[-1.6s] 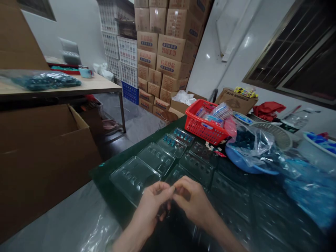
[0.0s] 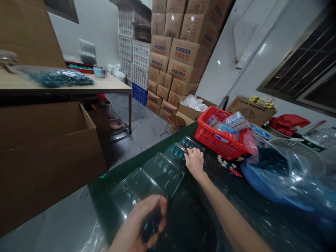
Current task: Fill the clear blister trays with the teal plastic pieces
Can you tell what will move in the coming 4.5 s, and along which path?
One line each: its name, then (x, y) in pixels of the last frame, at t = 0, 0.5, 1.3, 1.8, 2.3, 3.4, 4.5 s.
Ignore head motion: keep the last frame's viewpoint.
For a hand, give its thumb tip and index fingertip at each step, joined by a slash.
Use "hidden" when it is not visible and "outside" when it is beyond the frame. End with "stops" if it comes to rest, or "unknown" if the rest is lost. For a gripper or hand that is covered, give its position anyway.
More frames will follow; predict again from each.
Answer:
handful of teal plastic pieces: (151, 224) (153, 206) outside outside outside outside (154, 242)
teal plastic piece: hidden hidden (192, 230) (196, 243) (195, 242) (197, 248) (190, 159)
left hand: (162, 195)/(166, 211) (153, 185)/(164, 188) (190, 233)/(195, 245) (193, 235)/(195, 236) (191, 235)/(195, 238) (197, 245)/(197, 251) (164, 208)/(173, 224)
right hand: (186, 154)/(187, 150) (182, 154)/(180, 153) (194, 228)/(190, 223) (203, 245)/(196, 246) (199, 239)/(195, 244) outside/(197, 251) (190, 157)/(191, 158)

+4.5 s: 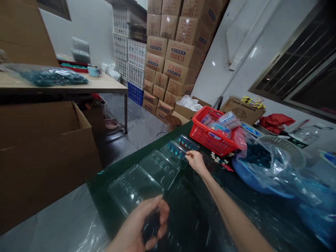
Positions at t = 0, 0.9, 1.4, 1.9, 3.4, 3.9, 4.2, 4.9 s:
handful of teal plastic pieces: (151, 226) (157, 213) (160, 233) outside (122, 231) (124, 225) (126, 214) (146, 226)
teal plastic piece: hidden hidden (165, 211) hidden (151, 155) stops
left hand: (160, 197)/(168, 211) (160, 188)/(172, 201) (162, 195)/(176, 215) (157, 211)/(173, 220) (130, 196)/(144, 202) (129, 194)/(144, 196) (127, 187)/(140, 188) (152, 197)/(155, 204)
right hand: (185, 153)/(186, 154) (184, 157)/(185, 158) (170, 221)/(161, 213) (173, 199)/(168, 187) (152, 155)/(151, 152) (152, 155)/(150, 156) (149, 174)/(145, 164) (164, 215)/(156, 208)

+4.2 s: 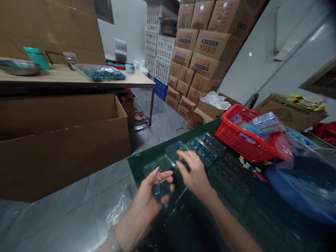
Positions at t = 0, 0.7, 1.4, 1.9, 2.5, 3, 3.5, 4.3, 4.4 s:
handful of teal plastic pieces: (161, 190) (178, 205) (179, 212) (175, 208) (158, 209) (160, 203) (162, 207) (163, 201) (162, 199)
teal plastic piece: hidden (205, 216) (208, 209) (231, 215) (181, 148) (177, 147) (179, 147) (179, 146) (180, 149)
teal plastic piece: hidden hidden hidden (184, 191) (170, 191) (172, 186) (173, 189) (174, 181) (173, 178)
left hand: (162, 169)/(171, 172) (183, 182)/(185, 189) (188, 189)/(187, 195) (182, 188)/(183, 197) (168, 185)/(166, 196) (170, 182)/(168, 193) (171, 184)/(171, 196) (170, 180)/(172, 187) (169, 179)/(172, 186)
right hand: (179, 162)/(176, 152) (195, 201)/(188, 193) (194, 197)/(195, 189) (211, 196)/(213, 191) (183, 148)/(183, 146) (179, 148)/(181, 149) (182, 150)/(180, 144) (179, 147)/(180, 144) (181, 150)/(183, 142)

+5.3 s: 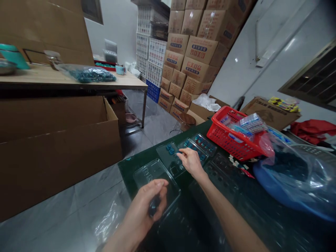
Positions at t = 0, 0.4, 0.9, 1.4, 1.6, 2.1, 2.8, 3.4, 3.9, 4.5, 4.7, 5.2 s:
handful of teal plastic pieces: (154, 205) (152, 204) (157, 192) (160, 188) (169, 212) hidden hidden hidden hidden hidden hidden (166, 202)
teal plastic piece: hidden hidden hidden hidden (187, 198) (186, 200) (188, 200) hidden hidden (188, 210) (189, 209) (189, 161)
left hand: (162, 183)/(169, 183) (159, 181)/(167, 182) (160, 174)/(166, 175) (161, 171)/(165, 171) (179, 192)/(180, 194) (188, 204)/(186, 205) (187, 202)/(189, 208) (189, 207)/(192, 214) (181, 207)/(186, 203) (193, 211)/(194, 209) (193, 209)/(191, 208) (169, 190)/(175, 185)
right hand: (179, 153)/(179, 151) (174, 153)/(175, 155) (183, 163)/(185, 150) (179, 198)/(179, 197) (191, 189)/(187, 196) (190, 198)/(180, 195) (189, 203)/(189, 199) (193, 209)/(184, 201) (188, 208)/(179, 205) (195, 219)/(189, 209) (194, 214)/(192, 211) (190, 160)/(189, 158)

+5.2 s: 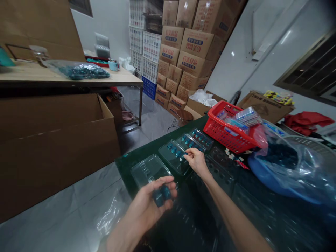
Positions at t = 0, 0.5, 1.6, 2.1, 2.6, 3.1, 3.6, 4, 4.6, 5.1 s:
handful of teal plastic pieces: (162, 195) (162, 193) (183, 215) (178, 210) (174, 206) (166, 202) (168, 197) (172, 202) (184, 220) (181, 223)
teal plastic piece: hidden hidden (196, 196) (194, 201) (190, 191) (188, 160) (186, 160) stops
teal plastic piece: hidden hidden hidden hidden hidden hidden hidden (178, 191) (195, 199) (195, 205)
left hand: (164, 183)/(171, 178) (165, 179)/(172, 180) (194, 196)/(197, 193) (192, 198)/(189, 204) (186, 189)/(187, 191) (178, 186)/(179, 189) (175, 180)/(178, 183) (175, 179)/(181, 180) (193, 197)/(197, 197) (194, 198)/(196, 211)
right hand: (186, 154)/(185, 152) (184, 157)/(183, 156) (196, 201)/(196, 201) (195, 207)/(195, 201) (193, 191)/(192, 189) (190, 161)/(190, 159) (188, 160)/(188, 161) (186, 200)/(180, 195) (196, 204)/(192, 202) (195, 205)/(198, 213)

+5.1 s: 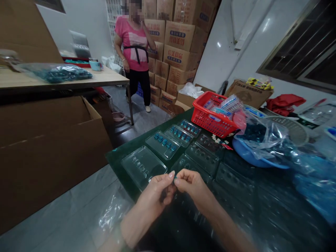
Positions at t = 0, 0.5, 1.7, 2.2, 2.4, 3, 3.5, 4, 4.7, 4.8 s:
handful of teal plastic pieces: (163, 195) (163, 190) (141, 213) (143, 222) (141, 220) (129, 188) (136, 189) hidden hidden hidden
teal plastic piece: (175, 179) (174, 179) (139, 155) (132, 159) (131, 160) (130, 153) stops
teal plastic piece: hidden hidden hidden hidden hidden hidden (145, 183) (145, 178) (135, 172) (132, 168)
left hand: (175, 174)/(176, 184) (173, 172)/(174, 178) (150, 187)/(156, 189) (154, 197)/(161, 199) (152, 194)/(159, 197) (132, 167)/(138, 166) (142, 169)/(147, 170) (140, 179)/(143, 181) (133, 174)/(136, 176) (129, 170)/(134, 169)
right hand: (176, 180)/(179, 186) (178, 184)/(173, 182) (140, 156)/(139, 154) (133, 158)/(131, 157) (133, 159)/(131, 160) (151, 167)/(144, 165) (150, 186)/(147, 184) (147, 181)/(142, 179) (138, 176)/(133, 174) (136, 170)/(131, 168)

